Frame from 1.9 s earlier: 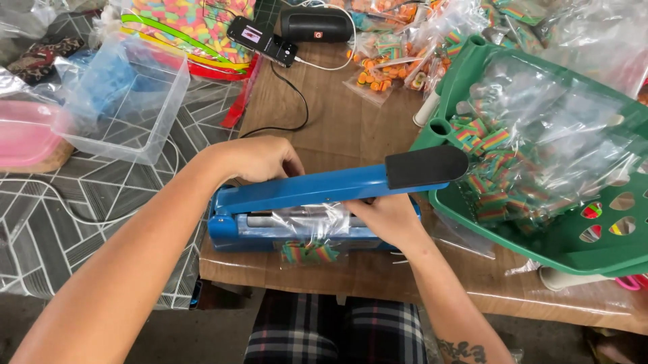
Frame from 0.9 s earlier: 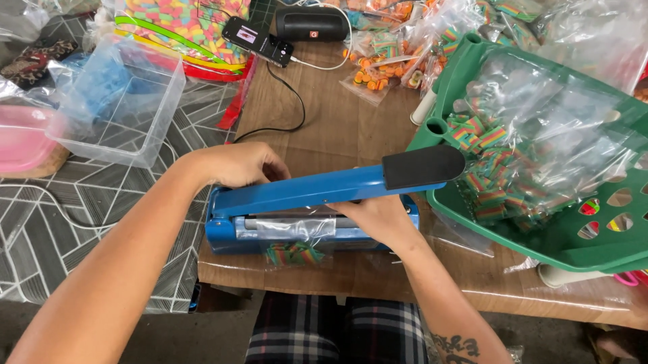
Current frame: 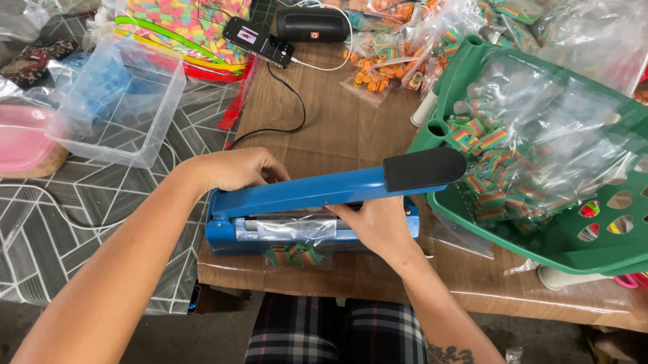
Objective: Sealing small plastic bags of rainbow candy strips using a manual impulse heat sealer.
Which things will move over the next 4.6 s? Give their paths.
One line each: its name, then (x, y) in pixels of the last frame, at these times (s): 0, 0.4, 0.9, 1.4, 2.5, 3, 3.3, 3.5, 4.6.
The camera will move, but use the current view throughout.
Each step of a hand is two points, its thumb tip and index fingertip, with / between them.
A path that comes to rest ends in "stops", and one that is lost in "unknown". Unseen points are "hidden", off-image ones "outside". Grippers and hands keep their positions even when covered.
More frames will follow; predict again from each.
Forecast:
blue impulse heat sealer: (317, 210) (319, 210) (316, 221) (318, 222) hidden hidden hidden (366, 210) (317, 223)
black portable speaker: (312, 25) (312, 25) (312, 25) (312, 25) (318, 31) (335, 17) (333, 14) (332, 16) (322, 25)
small bag of rainbow candy strips: (295, 241) (296, 240) (297, 243) (294, 254) stops
left hand: (281, 195)/(296, 187) (279, 198)/(294, 190) (285, 196)/(293, 192) (336, 186)/(334, 195) (298, 59)/(288, 12) (321, 30)/(303, 9) (313, 40)/(302, 8) (308, 38)/outside (442, 180)/(409, 211)
right hand: (325, 197)/(344, 212) (388, 217)/(439, 165) (437, 190)/(423, 180) (425, 209)/(417, 186) unknown

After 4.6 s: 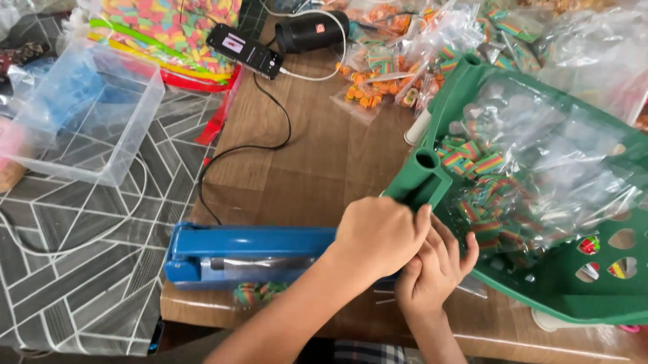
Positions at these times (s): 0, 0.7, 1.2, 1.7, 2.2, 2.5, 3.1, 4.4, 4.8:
blue impulse heat sealer: (294, 256) (292, 263) (291, 262) (293, 263) (293, 271) (294, 269) (297, 271) (291, 265) (291, 265)
left hand: (428, 210)/(394, 242) (426, 222)/(395, 257) (427, 223)/(393, 256) (427, 219)/(394, 255) outside outside outside outside outside
right hand: (418, 258)/(406, 236) (424, 263)/(416, 234) (424, 264)/(417, 234) (423, 259)/(412, 235) (421, 269)/(408, 237) (422, 268)/(409, 236) (428, 269)/(413, 237) (285, 321)/(291, 288) (208, 321)/(237, 272)

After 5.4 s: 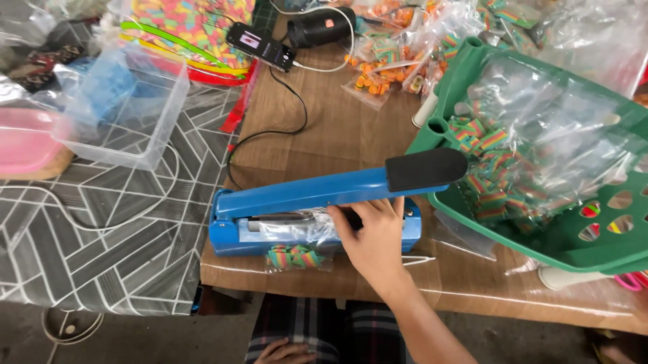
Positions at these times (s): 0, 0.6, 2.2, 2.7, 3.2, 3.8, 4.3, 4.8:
small bag of rainbow candy strips: (297, 243) (324, 307) hidden hidden hidden hidden hidden hidden
small bag of rainbow candy strips: hidden hidden (550, 180) (570, 264) (486, 245) (363, 277) (319, 242) (315, 245)
left hand: outside/(317, 353) (303, 353)/(291, 322) unknown
right hand: (329, 207)/(336, 212) (361, 279)/(347, 288) (562, 179)/(592, 161) outside (507, 295)/(516, 275) (394, 259)/(400, 263) (340, 211)/(340, 213) (338, 204)/(355, 213)

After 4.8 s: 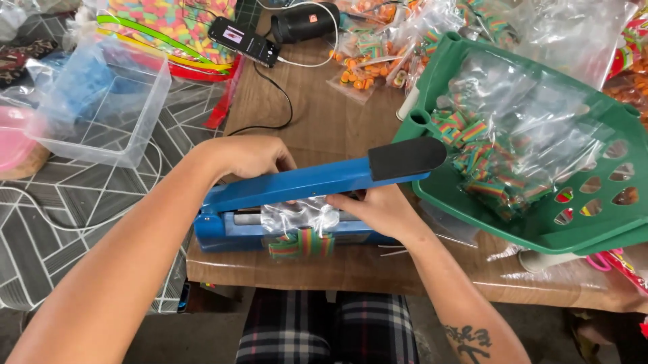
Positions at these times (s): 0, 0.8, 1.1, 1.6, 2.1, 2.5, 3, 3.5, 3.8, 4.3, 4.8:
blue impulse heat sealer: (306, 205) (306, 205) (306, 205) (306, 205) (306, 205) (309, 201) (306, 210) (306, 213) (307, 214) (309, 214) (315, 217)
small bag of rainbow candy strips: (301, 232) (291, 228) (291, 228) (289, 231) (289, 230) (287, 231) (287, 231) (313, 246) stops
left hand: (285, 188)/(294, 190) (267, 185)/(282, 180) (265, 188)/(281, 180) (266, 193)/(280, 182) (260, 195)/(279, 186) (263, 187)/(272, 183) (272, 191)/(280, 188) (379, 168)/(359, 189) (395, 169)/(349, 204) (399, 169)/(354, 204) (402, 172)/(354, 205)
right hand: (323, 190)/(339, 200) (315, 191)/(342, 203) (315, 188)/(343, 204) (315, 192)/(332, 203) (315, 191)/(349, 196) (434, 157)/(409, 148) (414, 194)/(398, 169) (409, 204)/(400, 172) (409, 207)/(402, 176) (413, 206)/(404, 177) (418, 208)/(408, 177)

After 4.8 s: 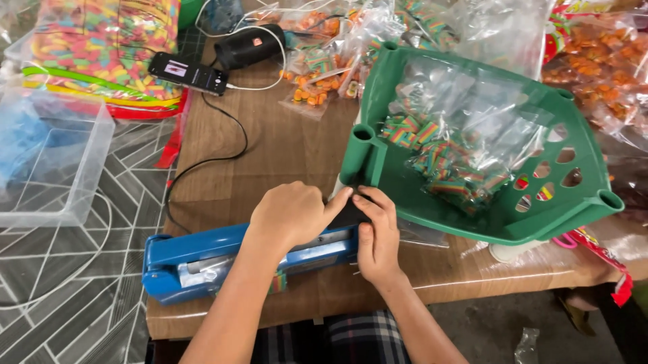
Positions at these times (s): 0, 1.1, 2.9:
left hand: (348, 191)/(306, 233) (347, 191)/(307, 232) outside

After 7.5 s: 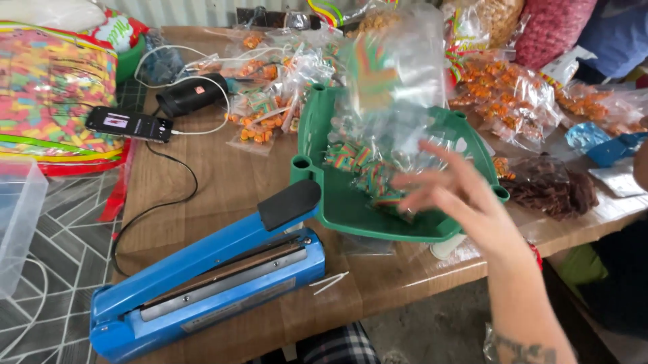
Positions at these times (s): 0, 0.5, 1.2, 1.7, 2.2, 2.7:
small bag of rainbow candy strips: hidden (385, 159) (365, 228) (307, 277) (272, 305) (233, 301)
right hand: (409, 211)/(402, 174) (380, 131)/(384, 133) (416, 170)/(409, 178) (363, 251)/(361, 233) (310, 289)/(300, 273) (250, 262)/(251, 272)

